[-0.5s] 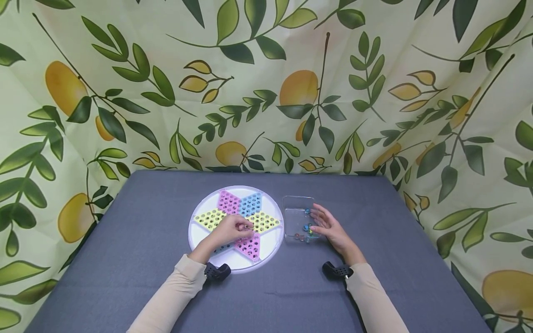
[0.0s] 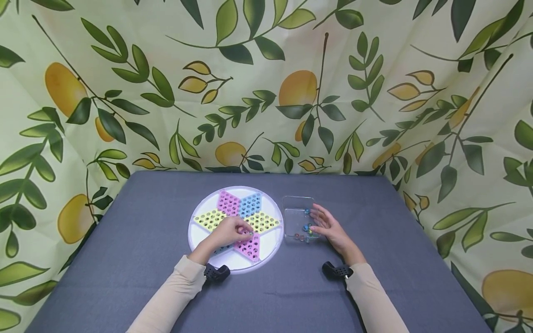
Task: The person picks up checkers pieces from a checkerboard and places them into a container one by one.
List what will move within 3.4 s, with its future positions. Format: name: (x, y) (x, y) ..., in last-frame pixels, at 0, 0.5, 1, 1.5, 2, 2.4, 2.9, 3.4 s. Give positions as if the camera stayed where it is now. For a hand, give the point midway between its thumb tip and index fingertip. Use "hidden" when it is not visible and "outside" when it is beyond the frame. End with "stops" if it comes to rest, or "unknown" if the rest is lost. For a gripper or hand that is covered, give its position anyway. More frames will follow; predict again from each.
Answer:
small glass checkers marble: (252, 235) (251, 235) (252, 233) (255, 228) (262, 223) (272, 221) (281, 222) (286, 222)
left hand: (254, 237) (254, 238) (254, 236) (257, 232) (265, 227) (274, 225) (285, 226) (289, 226)

